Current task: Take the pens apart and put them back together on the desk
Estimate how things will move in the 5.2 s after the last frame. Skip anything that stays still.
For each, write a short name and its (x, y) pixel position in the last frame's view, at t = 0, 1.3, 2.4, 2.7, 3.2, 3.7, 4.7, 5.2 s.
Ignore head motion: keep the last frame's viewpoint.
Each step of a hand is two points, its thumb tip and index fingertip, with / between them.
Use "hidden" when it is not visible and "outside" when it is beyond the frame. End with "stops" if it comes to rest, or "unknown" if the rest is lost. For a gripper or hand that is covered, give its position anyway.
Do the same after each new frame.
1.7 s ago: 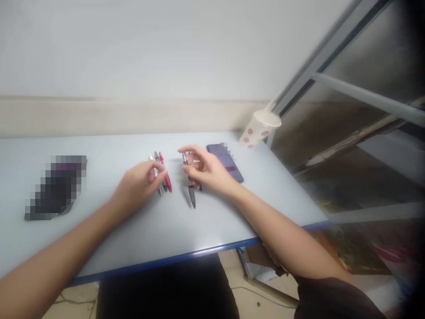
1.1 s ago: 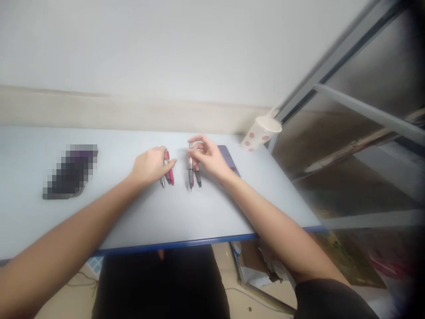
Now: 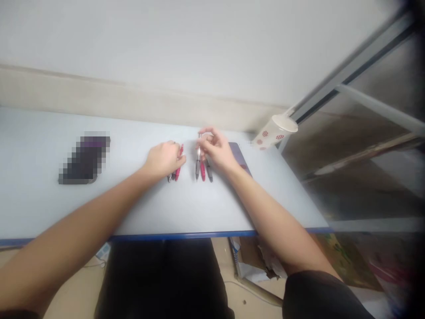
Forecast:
black gel pen: (198, 158) (199, 154) (194, 164) (192, 164) (189, 168) (197, 163) stops
red gel pen: (179, 163) (179, 153) (178, 155) (174, 152) (174, 156) (177, 158) (190, 150) (192, 154)
left hand: (182, 156)/(177, 159) (183, 143)/(176, 149) (187, 151)/(182, 135) (178, 150)/(178, 131) (179, 145)/(173, 133) (184, 149)/(178, 135) (188, 137)/(173, 138) (182, 155)/(175, 163)
right hand: (196, 140)/(200, 135) (199, 139)/(202, 132) (187, 158)/(188, 145) (188, 157)/(188, 151) (180, 170)/(181, 167) (193, 171)/(191, 174) (189, 157)/(201, 167) (196, 160)/(209, 169)

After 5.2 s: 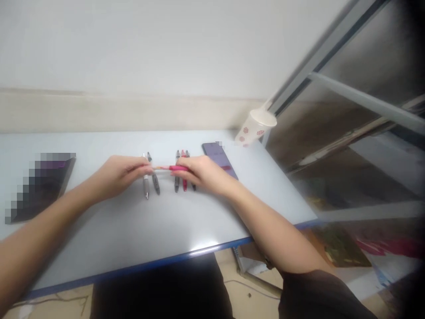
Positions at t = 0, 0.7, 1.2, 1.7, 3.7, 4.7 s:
red gel pen: (163, 167) (160, 173) (164, 174) (167, 171) (155, 168) (153, 164)
left hand: (154, 169)/(150, 178) (151, 176)/(140, 190) (151, 180)/(152, 196) (151, 176)/(152, 195) (143, 164)/(135, 170) (146, 160)/(137, 167)
right hand: (169, 173)/(186, 181) (169, 173)/(173, 176) (169, 173)/(177, 169) (176, 164)/(187, 168) (166, 171)/(171, 175) (166, 168)/(169, 169)

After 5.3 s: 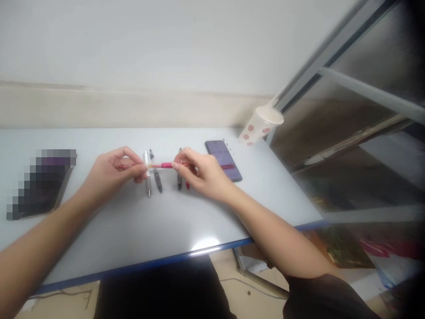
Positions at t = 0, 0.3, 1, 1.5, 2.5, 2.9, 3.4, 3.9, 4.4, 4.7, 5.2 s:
red gel pen: (158, 166) (160, 167) (172, 192) (185, 167) (181, 166) (180, 172) (180, 174) (176, 176) (172, 184) (169, 180) (182, 165)
black gel pen: (156, 171) (156, 171) (156, 171) (156, 171) (151, 168) (154, 169) (154, 168) (160, 167) (171, 178) (168, 176) (144, 155)
left hand: (151, 168)/(140, 170) (154, 173)/(155, 172) (160, 175)/(167, 176) (165, 178)/(150, 178) (153, 175)/(146, 178) (153, 178)/(147, 181) (151, 178)/(145, 183) (159, 179)/(155, 184) (172, 184)/(169, 196) (170, 180)/(167, 192) (154, 167)/(148, 161)
right hand: (173, 167)/(178, 172) (176, 169)/(176, 172) (160, 178)/(156, 165) (185, 148)/(184, 139) (182, 147)/(186, 140) (179, 153)/(181, 146) (179, 154)/(181, 149) (179, 153)/(182, 149) (179, 149)/(182, 145) (166, 160)/(173, 145) (177, 148)/(184, 139)

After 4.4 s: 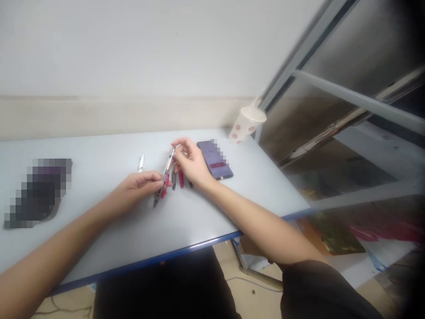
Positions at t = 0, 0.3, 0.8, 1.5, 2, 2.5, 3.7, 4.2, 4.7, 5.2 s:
red gel pen: (166, 183) (163, 178) (175, 164) (169, 161) (170, 166) (167, 168) (167, 173) stops
black gel pen: (165, 176) (160, 174) (137, 155) (132, 162) (128, 161) (137, 169) (152, 166) (153, 171) stops
left hand: (166, 181)/(163, 193) (163, 177)/(162, 189) (148, 166)/(142, 162) (150, 165)/(116, 141) (139, 159)/(103, 136) (149, 169)/(125, 140) (145, 169)/(141, 173) (144, 172)/(130, 188) (148, 173)/(130, 188) (147, 174)/(131, 189)
right hand: (171, 149)/(173, 145) (159, 159)/(165, 145) (169, 147)/(175, 139) (165, 149)/(174, 137) (163, 152)/(168, 140) (160, 158)/(161, 145) (161, 152)/(179, 182) (162, 171)/(171, 178) (165, 174)/(167, 173) (168, 176)/(168, 174)

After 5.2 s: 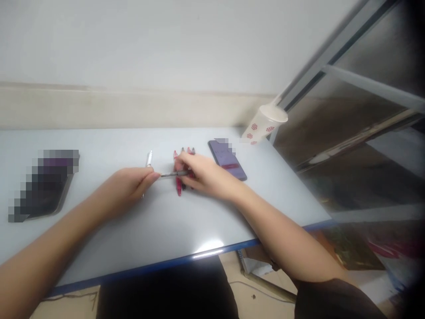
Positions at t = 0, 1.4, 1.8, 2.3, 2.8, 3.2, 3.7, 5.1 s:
black gel pen: (167, 175) (163, 168) (163, 168) (166, 173) (166, 174) (165, 173) (162, 170) (166, 184)
left hand: (157, 175)/(139, 190) (156, 174)/(155, 178) (157, 174)/(155, 178) (158, 179)/(157, 184) (160, 178)/(159, 179) (157, 176)/(158, 181) (157, 174)/(157, 179) (157, 182)/(163, 181)
right hand: (179, 178)/(179, 175) (189, 143)/(195, 149) (187, 143)/(193, 149) (174, 177)/(173, 171) (171, 180)/(179, 176) (175, 164)/(187, 178) (173, 170)/(182, 177) (165, 186)/(163, 175)

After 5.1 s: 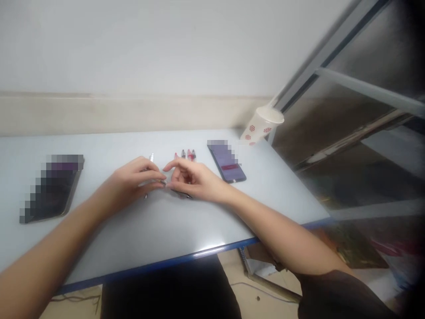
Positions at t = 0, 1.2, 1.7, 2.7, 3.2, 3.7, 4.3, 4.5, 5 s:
black gel pen: (167, 184) (176, 190) (191, 167) (198, 162) (182, 180) (180, 173) (184, 167) (181, 164) (168, 170)
left hand: (159, 182)/(164, 182) (161, 167)/(163, 157) (169, 183)/(172, 180) (174, 195)/(181, 176) (151, 164)/(142, 152) (152, 174)/(145, 149) (152, 174)/(148, 146) (150, 173)/(142, 144) (152, 171)/(139, 141)
right hand: (167, 186)/(165, 176) (166, 182)/(162, 155) (186, 147)/(190, 138) (195, 136)/(201, 132) (171, 164)/(175, 152) (174, 156)/(180, 143) (178, 148)/(184, 142) (173, 142)/(178, 138) (159, 153)/(164, 148)

